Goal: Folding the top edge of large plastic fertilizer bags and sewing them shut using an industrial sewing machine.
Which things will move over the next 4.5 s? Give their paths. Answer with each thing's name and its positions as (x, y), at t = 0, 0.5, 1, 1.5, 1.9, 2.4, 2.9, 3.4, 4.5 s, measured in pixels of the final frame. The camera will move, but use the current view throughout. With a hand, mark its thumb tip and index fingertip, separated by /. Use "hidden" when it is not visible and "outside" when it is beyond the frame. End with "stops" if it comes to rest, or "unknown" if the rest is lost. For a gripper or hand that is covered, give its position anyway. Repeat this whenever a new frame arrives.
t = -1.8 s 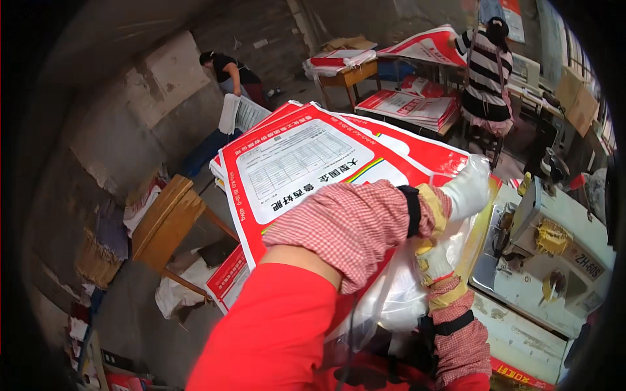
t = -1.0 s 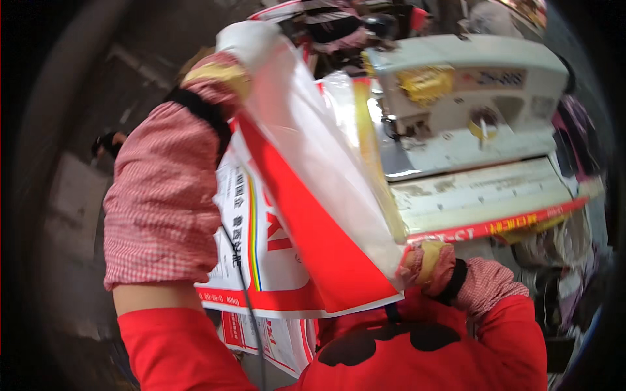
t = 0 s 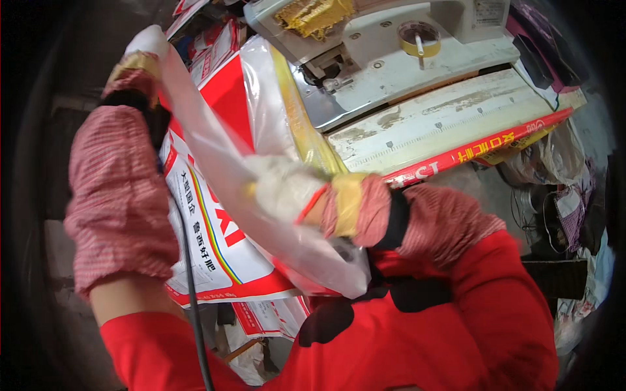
red and white fertilizer bag with clear liner: (215, 225) (282, 223) (262, 212) (251, 175) (250, 178) (221, 191) (240, 139) (227, 160) (219, 149)
left hand: (175, 37)/(172, 37) (278, 70)/(283, 66) (289, 92)/(293, 87) (256, 30)/(252, 26) (312, 89)/(313, 78) (298, 151)/(308, 145) (269, 210)/(289, 198) (306, 280)/(298, 276) (279, 261)/(273, 258)
right hand: (254, 182)/(252, 174) (400, 197)/(392, 190) (392, 230)/(391, 197) (335, 144)/(334, 135) (320, 114)/(316, 107) (317, 112)/(314, 108) (323, 116)/(313, 111) (317, 131)/(324, 126) (282, 178)/(286, 161)

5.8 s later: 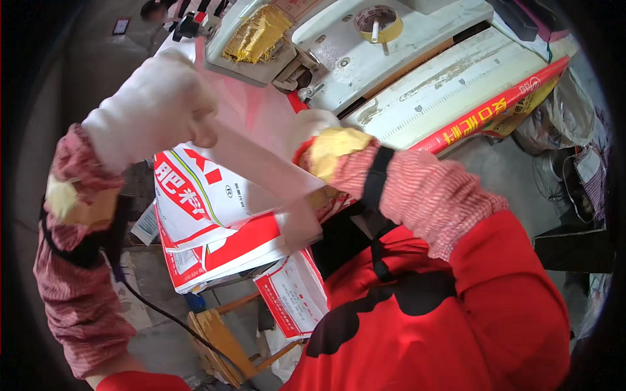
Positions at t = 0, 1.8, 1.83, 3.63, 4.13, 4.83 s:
red and white fertilizer bag with clear liner: (220, 176) (217, 229) (216, 232) (286, 310) (288, 309) (237, 304)
left hand: (218, 154)/(221, 140) (206, 297)/(214, 284) (207, 298)/(215, 285) (383, 331)/(376, 332) (358, 341)/(367, 343) (268, 283)/(255, 281)
right hand: (279, 165)/(280, 167) (268, 250)/(241, 203) (238, 211)/(212, 131) (297, 239)/(306, 236) (297, 243)/(303, 245) (313, 284)/(318, 279)

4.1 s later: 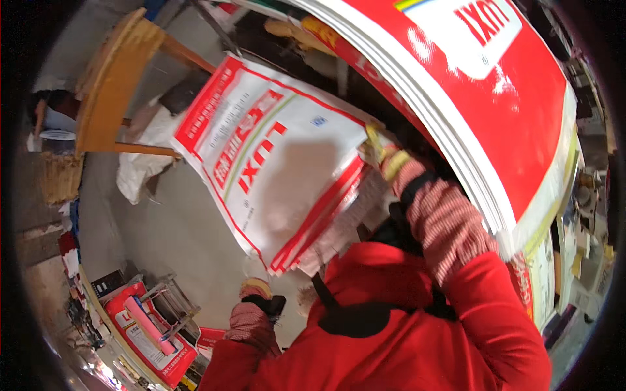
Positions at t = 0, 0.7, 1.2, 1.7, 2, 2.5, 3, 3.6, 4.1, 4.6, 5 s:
red and white fertilizer bag with clear liner: (269, 156) (497, 363) stops
red and white fertilizer bag with clear liner: (460, 24) (460, 24) (460, 24) (462, 11) outside (448, 17) (476, 42) (385, 43) (442, 12) (467, 116) (464, 115)
left hand: (254, 249)/(254, 257) (405, 175)/(413, 155) (528, 209)/(535, 212) (546, 187)/(547, 172) (574, 107)/(570, 106) (438, 295)/(444, 297) (451, 330)/(451, 328) (584, 156)/(585, 157) unknown
right hand: (368, 124)/(364, 131) (423, 250)/(410, 236) (554, 238)/(543, 227) (551, 153)/(534, 154) (562, 177)/(560, 175) (563, 134)/(559, 127) (583, 166)/(582, 154) (532, 152)/(536, 127) (439, 200)/(434, 182) (560, 264)/(568, 257) (561, 266)/(565, 251)

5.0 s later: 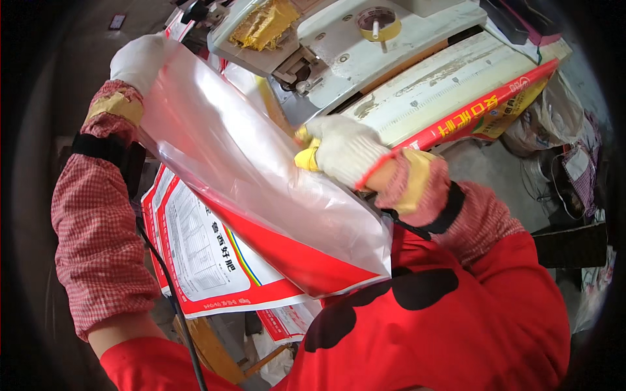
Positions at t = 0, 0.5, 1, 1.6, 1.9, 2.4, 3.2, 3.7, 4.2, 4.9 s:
red and white fertilizer bag with clear liner: (235, 239) (233, 244) (228, 243) (268, 237) (259, 238) (256, 240) (240, 184) (232, 182) (209, 170) (221, 186)
left hand: (169, 44)/(159, 47) (162, 42)/(156, 45) (139, 55)/(137, 53) (264, 86)/(268, 81) (267, 81)/(272, 77) (270, 84)/(271, 80) (265, 80)/(270, 68) (333, 124)/(339, 134) (281, 304)/(257, 286) (343, 274)/(339, 269)
right hand: (305, 156)/(307, 131) (301, 173)/(306, 160) (263, 197)/(270, 182) (381, 197)/(377, 186) (373, 199)/(365, 170) (389, 198)/(381, 186) (320, 98)/(314, 97) (311, 108)/(306, 106) (309, 120)/(300, 119) (315, 161)/(304, 136)

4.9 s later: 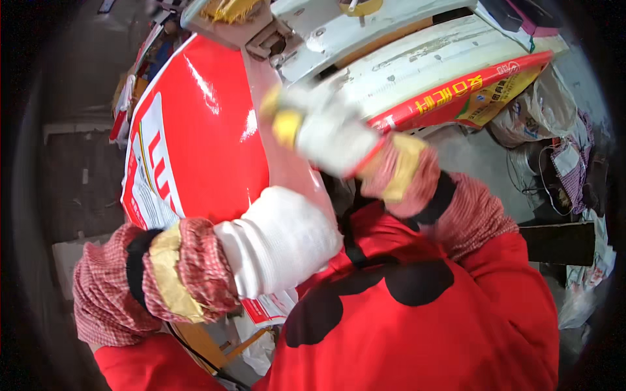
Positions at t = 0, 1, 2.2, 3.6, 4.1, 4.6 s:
red and white fertilizer bag with clear liner: (186, 156) (169, 141) (185, 176) (169, 162) (204, 189) (210, 325)
left hand: (308, 252)/(304, 246) (270, 193)/(264, 195) (233, 126)/(248, 116) (138, 253)/(128, 247) (209, 288)/(219, 280) (290, 351)/(293, 344)
right hand: (280, 130)/(271, 105) (273, 60)/(289, 71) (251, 135)/(255, 128) (175, 233)/(178, 232) (262, 123)/(242, 144) (248, 244)/(241, 239)

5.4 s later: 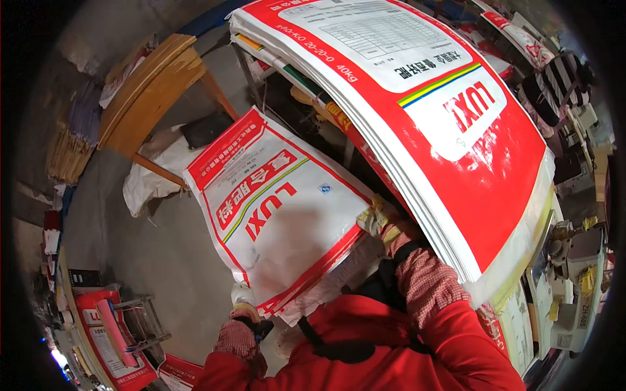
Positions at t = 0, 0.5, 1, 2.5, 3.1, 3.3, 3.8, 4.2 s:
red and white fertilizer bag with clear liner: (274, 205) (286, 219) (380, 279) (380, 279) (380, 279) (380, 279) hidden hidden
red and white fertilizer bag with clear liner: (440, 88) (440, 88) (440, 88) (454, 91) (444, 83) (439, 88) (422, 103) (381, 112)
left hand: (248, 283)/(244, 287) (238, 280)/(239, 286) (235, 283)/(225, 278) (532, 160)/(524, 162) (518, 177)/(514, 175) (513, 233)/(513, 227) (504, 285)/(515, 282) (547, 203)/(550, 199)
right hand: (371, 198)/(363, 200) (419, 232)/(401, 225) (419, 268)/(413, 256) (513, 241)/(511, 245) (524, 240)/(529, 237) (510, 223)/(510, 210) (537, 192)/(530, 175) (486, 198)/(487, 178)

